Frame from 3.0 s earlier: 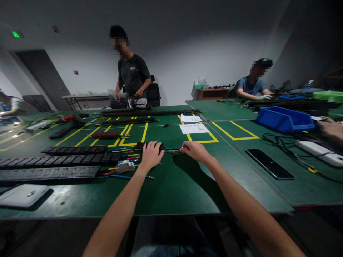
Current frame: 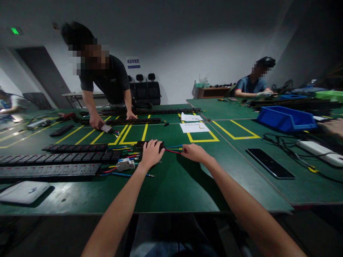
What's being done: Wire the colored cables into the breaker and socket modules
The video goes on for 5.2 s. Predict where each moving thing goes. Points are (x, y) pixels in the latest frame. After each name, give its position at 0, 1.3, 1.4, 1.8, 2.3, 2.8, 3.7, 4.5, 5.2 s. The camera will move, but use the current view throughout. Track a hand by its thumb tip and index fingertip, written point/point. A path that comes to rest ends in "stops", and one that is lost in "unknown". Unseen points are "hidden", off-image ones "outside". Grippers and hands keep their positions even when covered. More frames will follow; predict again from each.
left hand: (163, 148)/(162, 142) (128, 133)/(128, 130) (123, 133)/(123, 131) (105, 143)/(106, 143) (106, 144)/(108, 145) (107, 144)/(108, 145) (101, 114)/(97, 112) (119, 130)/(121, 130) (122, 138)/(122, 139)

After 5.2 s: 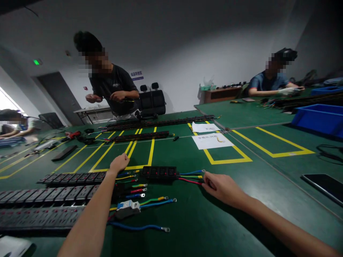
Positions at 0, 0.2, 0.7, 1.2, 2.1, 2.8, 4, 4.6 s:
white circuit breaker with wires: (128, 209) (128, 209) (128, 209) (128, 209) (145, 222) (143, 218) (130, 208) (129, 209)
left hand: (127, 159)/(127, 160) (129, 159)/(128, 161) (156, 161)/(155, 160) (155, 189)/(155, 178) (116, 213)/(121, 207) (117, 217)/(120, 215) (113, 221)/(118, 213) (111, 221)/(117, 212)
right hand: (205, 184)/(207, 185) (205, 181)/(206, 183) (205, 181)/(203, 180) (203, 180)/(203, 180) (156, 236)/(148, 210) (149, 239)/(144, 215) (136, 212)/(134, 208) (134, 217)/(132, 206)

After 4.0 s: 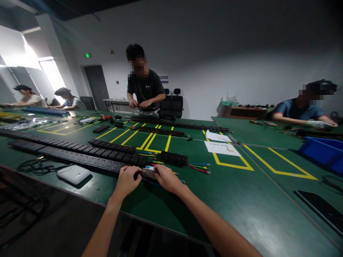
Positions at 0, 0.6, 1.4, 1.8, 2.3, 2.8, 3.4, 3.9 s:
left hand: (139, 175)/(142, 172) (138, 174)/(142, 171) (149, 172)/(148, 163) (149, 171)/(151, 165) (149, 170)/(150, 160) (183, 156)/(181, 148) (187, 163)/(183, 152) (187, 163)/(184, 154)
right hand: (155, 174)/(153, 172) (154, 175)/(153, 169) (206, 169)/(205, 172) (205, 170)/(205, 174) (204, 170)/(204, 174) (205, 169)/(207, 173) (207, 171)/(208, 170) (207, 170)/(207, 170)

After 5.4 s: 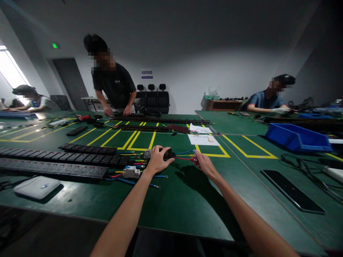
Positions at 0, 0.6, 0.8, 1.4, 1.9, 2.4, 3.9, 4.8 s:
short black socket module with colored wires: (158, 153) (159, 155) (160, 154) (155, 148) (153, 147) (153, 148) (153, 149) (100, 146)
dark red socket module with colored wires: (178, 128) (178, 128) (178, 128) (178, 128) (179, 130) (185, 130) (195, 153) (194, 153)
left hand: (173, 159)/(170, 148) (173, 160)/(170, 149) (173, 160)/(170, 149) (169, 157)/(172, 151) (169, 158)/(172, 153) (168, 156)/(170, 153) (158, 154)/(162, 150) (108, 148)/(111, 146)
right hand: (194, 151)/(192, 161) (193, 152)/(191, 158) (192, 152)/(192, 159) (191, 138)/(190, 133) (183, 134)/(185, 128) (190, 133)/(191, 131) (199, 160)/(200, 155) (200, 161)/(201, 155)

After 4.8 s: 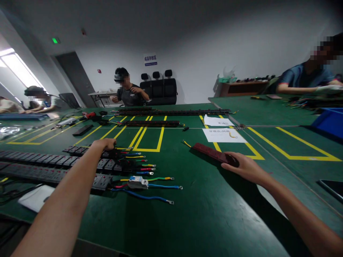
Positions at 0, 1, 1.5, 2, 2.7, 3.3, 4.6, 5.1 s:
dark red socket module with colored wires: (214, 155) (192, 166) (177, 159) (174, 161) stops
left hand: (112, 149)/(116, 146) (199, 178)/(199, 159) (179, 164)/(183, 150) (182, 168)/(184, 152) (193, 168)/(189, 152) (193, 168)/(189, 154) (193, 165)/(189, 154) (193, 165)/(189, 154)
right hand: (222, 164)/(221, 155) (202, 175)/(198, 160) (234, 151)/(232, 156) (214, 163)/(214, 164) (212, 164)/(213, 162) (215, 165)/(213, 163) (214, 164)/(216, 167) (213, 162)/(220, 171)

